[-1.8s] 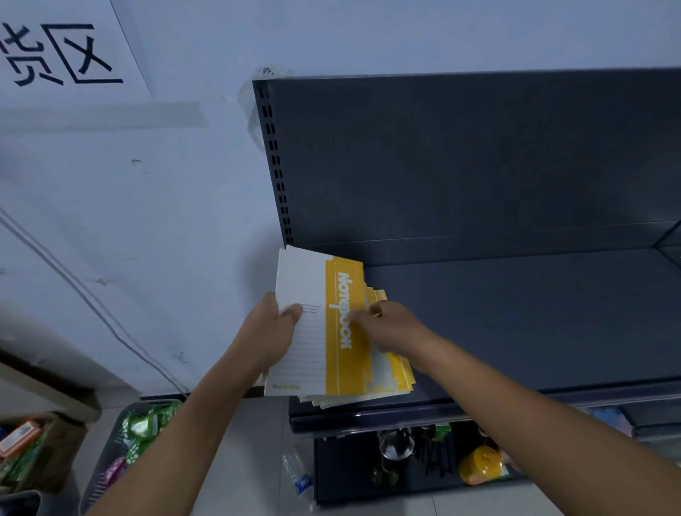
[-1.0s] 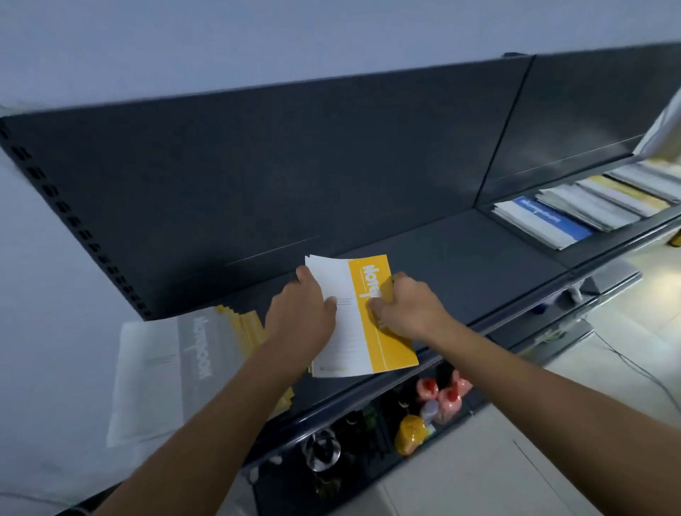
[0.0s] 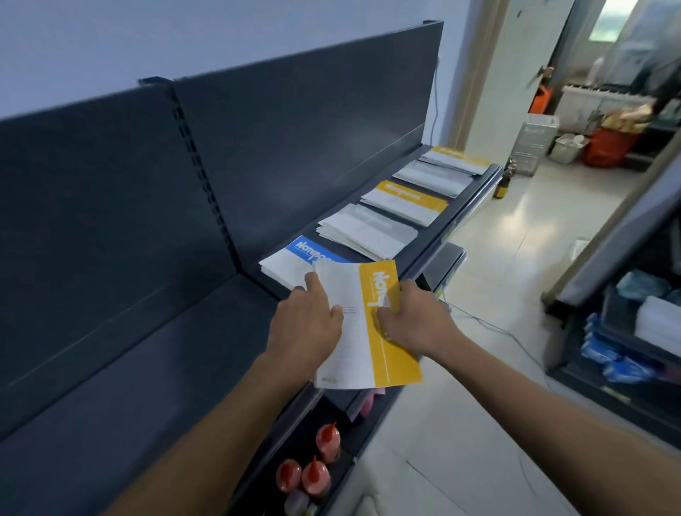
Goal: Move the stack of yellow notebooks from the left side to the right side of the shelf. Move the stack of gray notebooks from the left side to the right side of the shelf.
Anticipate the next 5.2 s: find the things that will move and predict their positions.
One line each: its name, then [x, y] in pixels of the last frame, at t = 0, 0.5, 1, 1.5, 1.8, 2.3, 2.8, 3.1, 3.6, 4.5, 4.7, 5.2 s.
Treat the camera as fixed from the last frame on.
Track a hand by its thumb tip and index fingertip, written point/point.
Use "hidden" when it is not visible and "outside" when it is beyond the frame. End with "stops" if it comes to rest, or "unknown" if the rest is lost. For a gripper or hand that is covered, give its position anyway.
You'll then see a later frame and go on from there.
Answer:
stack of yellow notebooks: [360, 325] [429, 255] [483, 216] [447, 194] [420, 194] [409, 202] stops
left hand: [337, 300]/[313, 273] [415, 228]/[399, 211] [472, 196]/[451, 180] [438, 182]/[420, 180] [410, 186]/[391, 180] [399, 197]/[382, 190] [388, 189]/[373, 190] [373, 209]/[360, 214] [324, 332]/[302, 346] outside outside unknown
right hand: [381, 304]/[397, 300] [448, 242]/[462, 239] [501, 203]/[508, 196] [456, 181]/[455, 168] [429, 178]/[424, 168] [416, 189]/[411, 180] [398, 178]/[390, 174] [379, 197]/[365, 196] [327, 300]/[310, 300] outside outside outside

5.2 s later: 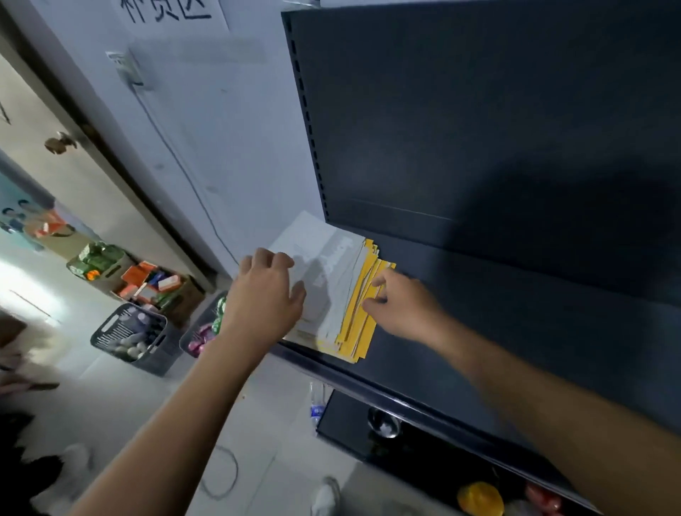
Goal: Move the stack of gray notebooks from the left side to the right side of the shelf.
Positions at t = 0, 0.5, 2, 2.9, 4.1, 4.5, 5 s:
stack of gray notebooks: [314, 275] [313, 278] [304, 265] [473, 346] hidden hidden hidden
left hand: [298, 280]/[287, 260] [306, 256]/[284, 240] [293, 233]/[287, 237] [457, 304]/[461, 275] outside unknown
right hand: [364, 298]/[372, 282] [348, 284]/[364, 276] [326, 265]/[346, 277] [512, 351]/[558, 370] unknown

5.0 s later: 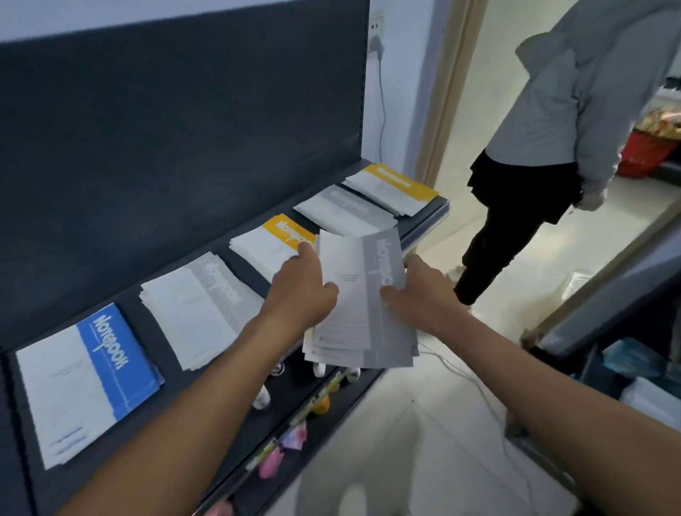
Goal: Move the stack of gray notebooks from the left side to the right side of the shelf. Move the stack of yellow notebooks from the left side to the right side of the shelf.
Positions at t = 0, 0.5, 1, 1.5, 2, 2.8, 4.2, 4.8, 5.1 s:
stack of gray notebooks: [360, 299] [371, 241] [356, 207] [353, 214] stops
left hand: [328, 281]/[314, 265] [341, 230]/[327, 222] [332, 206]/[313, 199] [332, 213]/[314, 206] [300, 212]/[289, 212] outside unknown
right hand: [386, 285]/[395, 270] [388, 226]/[388, 214] [365, 189]/[361, 178] [362, 198]/[362, 188] [314, 202]/[307, 192] outside unknown

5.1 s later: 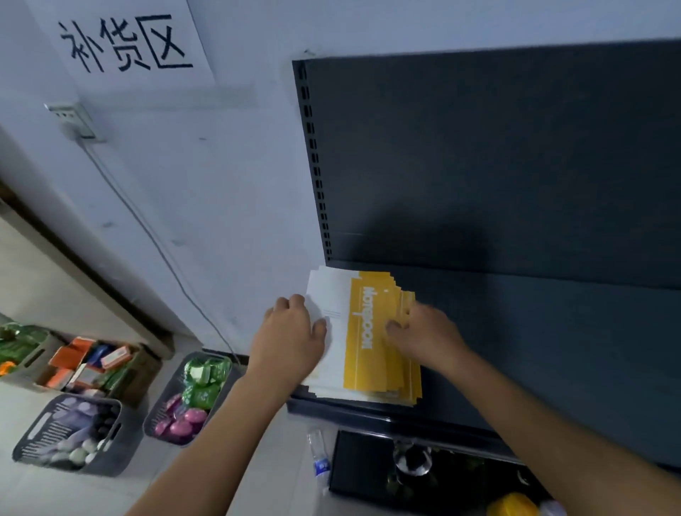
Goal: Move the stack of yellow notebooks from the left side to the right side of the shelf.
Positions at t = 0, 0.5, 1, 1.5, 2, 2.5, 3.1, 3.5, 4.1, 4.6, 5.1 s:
stack of yellow notebooks: [349, 330] [350, 329] [339, 327] [331, 323] [344, 327] [375, 323] [473, 347] [635, 363] outside outside outside
left hand: [319, 315]/[302, 305] [324, 311]/[304, 317] [312, 312]/[299, 314] [316, 299]/[296, 293] [318, 298]/[311, 293] [350, 292]/[354, 282] [449, 308]/[443, 284] [613, 318]/[602, 289] outside outside outside
right hand: [388, 319]/[403, 328] [373, 320]/[392, 323] [368, 320]/[381, 322] [368, 326]/[382, 326] [373, 320]/[390, 319] [396, 309]/[410, 310] [501, 338]/[528, 344] outside outside outside outside

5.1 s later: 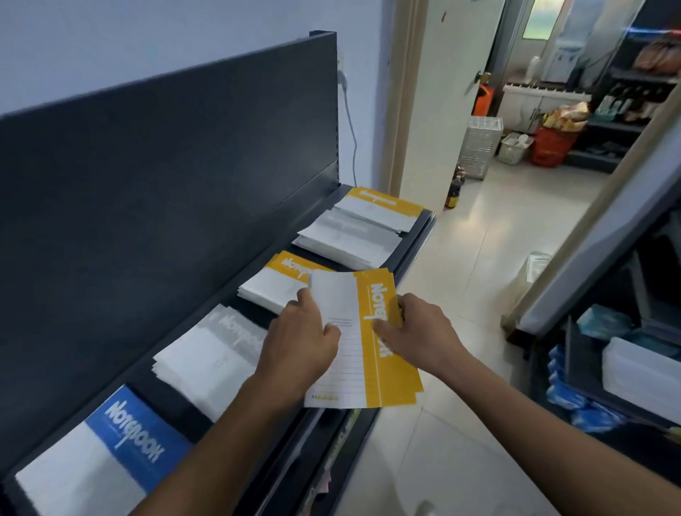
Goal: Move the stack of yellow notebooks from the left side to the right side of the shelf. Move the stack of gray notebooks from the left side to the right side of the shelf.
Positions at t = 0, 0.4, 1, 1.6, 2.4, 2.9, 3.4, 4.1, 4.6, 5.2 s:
stack of yellow notebooks: [356, 338] [426, 264] [410, 210] [387, 206] [377, 205] stops
left hand: [330, 315]/[311, 291] [410, 242]/[393, 229] [398, 193]/[381, 189] [379, 202]/[363, 195] [370, 200]/[355, 195] [328, 259]/[313, 263] outside unknown
right hand: [376, 319]/[389, 317] [444, 245]/[451, 241] [418, 191]/[419, 187] [390, 190]/[389, 186] [377, 185]/[375, 179] [336, 234]/[322, 231] [221, 443]/[199, 435] outside unknown

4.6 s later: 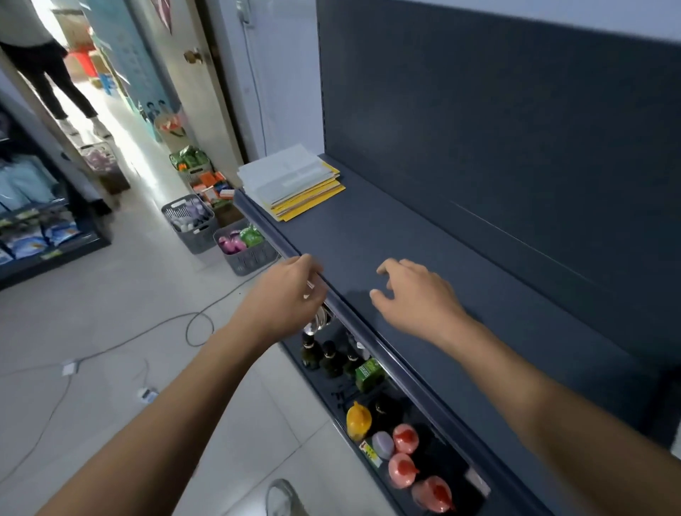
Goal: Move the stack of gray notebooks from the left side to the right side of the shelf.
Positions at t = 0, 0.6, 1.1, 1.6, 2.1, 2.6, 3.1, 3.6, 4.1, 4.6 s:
stack of gray notebooks: [283, 174] [283, 174] [283, 174] [284, 178] [280, 178] [274, 168] [280, 171] [295, 170] [314, 191] [377, 287]
left hand: [321, 279]/[321, 268] [240, 202]/[247, 199] [265, 155]/[273, 153] [283, 159]/[272, 151] [275, 163]/[272, 157] [268, 147]/[268, 150] [276, 149]/[271, 152] [294, 145]/[297, 147] [317, 165]/[326, 155] [383, 247]/[388, 241]
right hand: [374, 286]/[379, 271] [288, 214]/[302, 206] [296, 178]/[308, 177] [298, 179]/[301, 187] [287, 175]/[303, 185] [289, 174]/[292, 185] [294, 175]/[304, 186] [299, 162]/[313, 171] [319, 188]/[336, 198] [394, 301]/[410, 319]

